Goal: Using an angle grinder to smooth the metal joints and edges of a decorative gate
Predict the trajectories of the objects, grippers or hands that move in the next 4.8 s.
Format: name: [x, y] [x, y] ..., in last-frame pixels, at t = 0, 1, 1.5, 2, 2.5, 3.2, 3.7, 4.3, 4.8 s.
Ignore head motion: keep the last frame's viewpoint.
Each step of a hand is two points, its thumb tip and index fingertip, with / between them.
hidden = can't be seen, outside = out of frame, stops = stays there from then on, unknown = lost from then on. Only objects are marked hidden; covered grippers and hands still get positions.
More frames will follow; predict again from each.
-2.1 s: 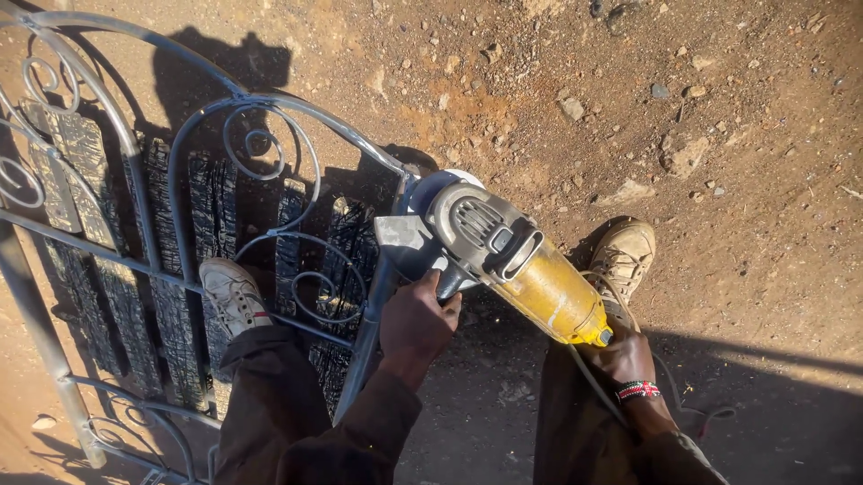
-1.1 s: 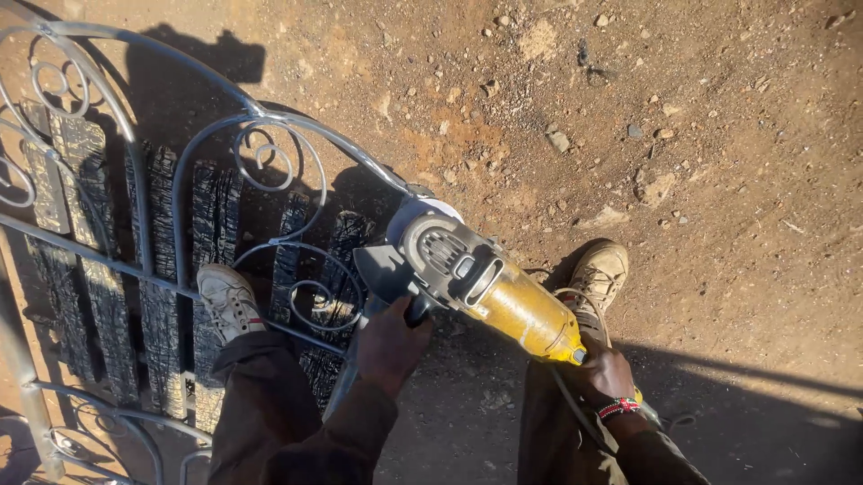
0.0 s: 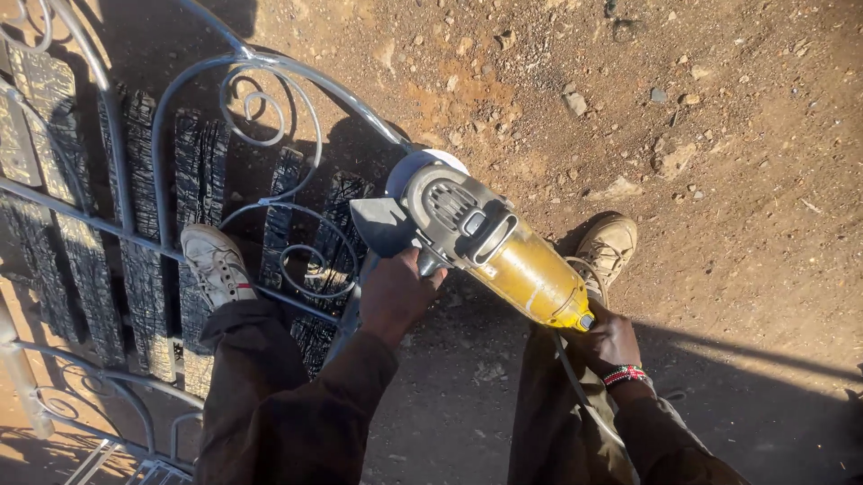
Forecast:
yellow angle grinder: [504, 253] [542, 301] [543, 273] [535, 261] [515, 282] [537, 241] [559, 181] [572, 152] [552, 129]
left hand: [446, 272]/[417, 259] [546, 199]/[543, 187] [583, 109]/[569, 102] [592, 112]/[569, 89] [575, 157]/[534, 119] [567, 92]/[545, 64] [419, 60]/[424, 79] [362, 48]/[376, 75] [430, 35]/[380, 62]
right hand: [561, 333]/[576, 312] [634, 390]/[567, 418] [579, 340]/[555, 381] [573, 340]/[540, 385] [554, 358]/[515, 406] [590, 303]/[557, 355] [731, 172]/[717, 276] [779, 105]/[789, 219] [721, 95]/[740, 197]

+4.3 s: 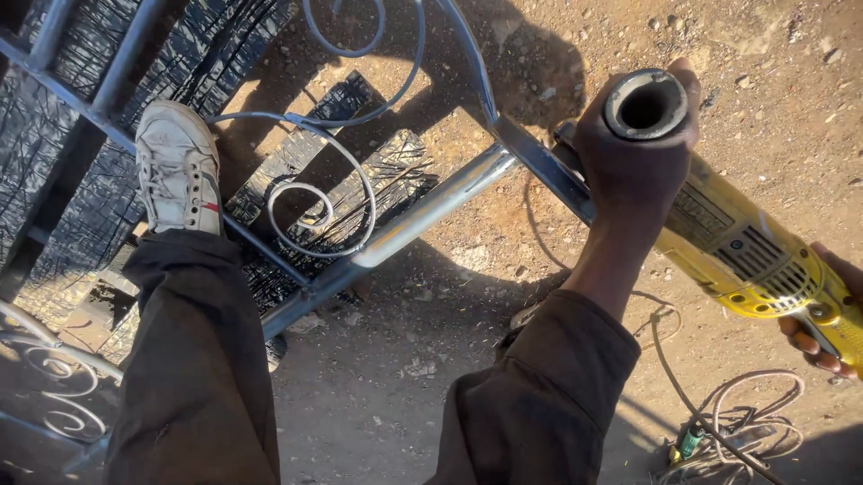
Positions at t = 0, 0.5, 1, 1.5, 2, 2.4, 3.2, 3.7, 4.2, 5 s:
yellow angle grinder: [701, 226] [707, 202] [695, 186] [709, 187] [692, 202] [710, 227] [652, 221] [603, 304] [644, 238] [695, 171]
left hand: [700, 57]/[689, 93] [738, 77]/[672, 74] [735, 53]/[716, 85] [729, 56]/[706, 98] [694, 182]/[665, 210] [746, 189]/[704, 219] [734, 118]/[716, 88] [700, 237]/[696, 195] [724, 147]/[706, 107] [728, 57]/[714, 74]
right hand: [814, 246]/[783, 333] [802, 225]/[779, 310] [775, 195]/[754, 274] [798, 192]/[775, 272] [785, 213]/[748, 288] [764, 224]/[724, 293] [691, 245]/[666, 293] [591, 337]/[577, 364] [663, 261]/[647, 306] [756, 192]/[758, 252]

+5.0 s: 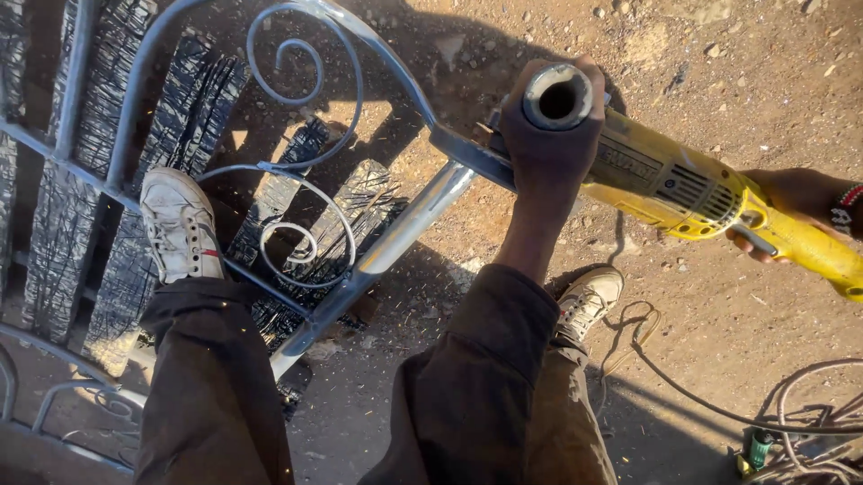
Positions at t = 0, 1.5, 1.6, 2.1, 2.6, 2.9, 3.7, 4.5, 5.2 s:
yellow angle grinder: [631, 167] [639, 184] [640, 177] [641, 163] [629, 188] [604, 262] [568, 367] [436, 332] [449, 343]
left hand: [592, 66]/[584, 84] [603, 76]/[598, 99] [602, 68]/[594, 83] [592, 62]/[584, 93] [615, 77]/[600, 92] [662, 157]/[642, 113] [653, 224]/[632, 206] [371, 251]/[383, 277] [336, 241]/[357, 270]
right hand: [723, 175]/[734, 237] [736, 191]/[738, 258] [736, 184]/[740, 255] [742, 159]/[749, 221] [710, 205]/[709, 256] [641, 307]/[621, 344] [558, 409]/[543, 441] [422, 412]/[379, 396] [448, 431]/[395, 453]

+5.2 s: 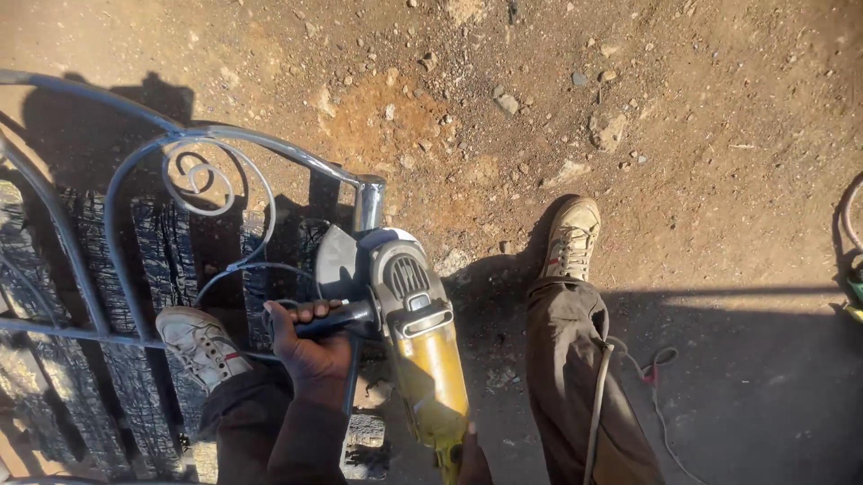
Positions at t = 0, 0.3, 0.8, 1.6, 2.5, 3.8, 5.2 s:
yellow angle grinder: [425, 344] [423, 326] [370, 329] [439, 309] [357, 330] [340, 343] [128, 388]
left hand: [268, 306]/[297, 320] [263, 293]/[289, 307] [228, 314]/[242, 332] [399, 217]/[378, 208] [207, 333]/[204, 310] [284, 339]/[280, 345] [118, 386]/[127, 395]
right hand: [476, 423]/[436, 462] [460, 411]/[449, 434] [433, 426]/[437, 442] [511, 385]/[455, 421] [441, 403]/[430, 412] [418, 446]/[444, 433] [178, 453]/[247, 478]

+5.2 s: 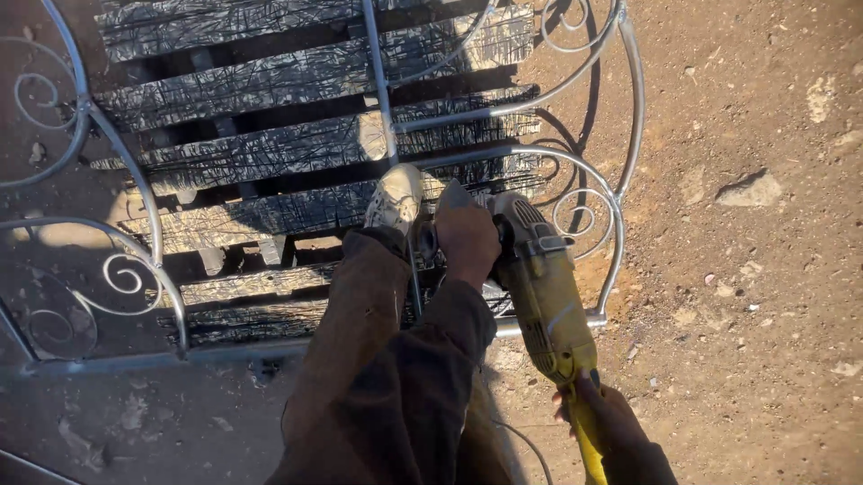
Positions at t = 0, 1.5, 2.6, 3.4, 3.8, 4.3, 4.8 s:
yellow angle grinder: [543, 276] [476, 188] [438, 216] [485, 152] [475, 168] [461, 235] [435, 236]
left hand: [489, 231]/[484, 241] [430, 231]/[436, 244] [445, 259]/[447, 256] [417, 197]/[428, 210] [422, 207]/[431, 222] [394, 221]/[382, 223] [377, 230]/[369, 225]
right hand: [581, 368]/[556, 403] [563, 164]/[596, 179] [469, 202]/[506, 176] [608, 137]/[630, 149] [574, 160]/[610, 176] [529, 286]/[525, 312] [493, 294]/[489, 310]

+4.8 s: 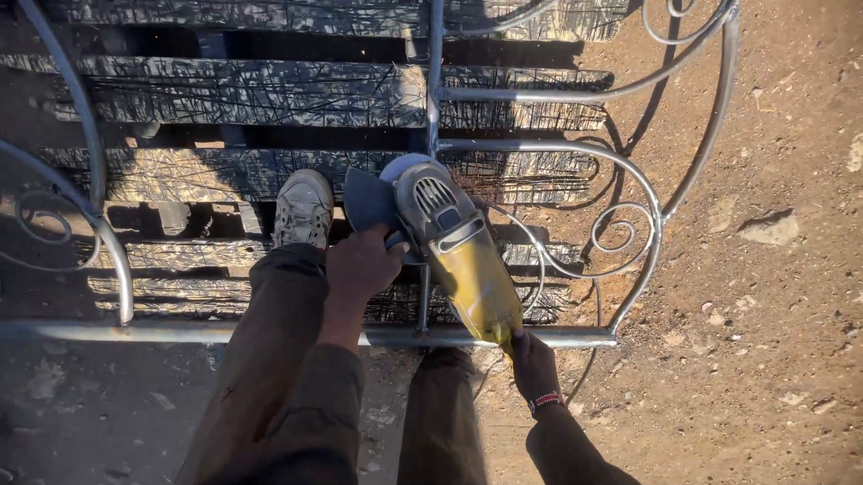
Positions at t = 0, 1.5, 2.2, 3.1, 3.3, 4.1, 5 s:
yellow angle grinder: [465, 256] [501, 254] [520, 212] [525, 121] [528, 126] [486, 260] [477, 259]
left hand: [403, 242]/[388, 232] [464, 243]/[446, 237] [447, 224]/[430, 218] [446, 169]/[452, 186] [453, 164]/[455, 181] [406, 249]/[407, 262] [408, 234]/[405, 248]
right hand: [523, 330]/[510, 343] [558, 319]/[525, 356] [616, 266]/[621, 297] [673, 85]/[718, 152] [674, 110]/[695, 186] [561, 321]/[560, 349] [529, 322]/[524, 347]

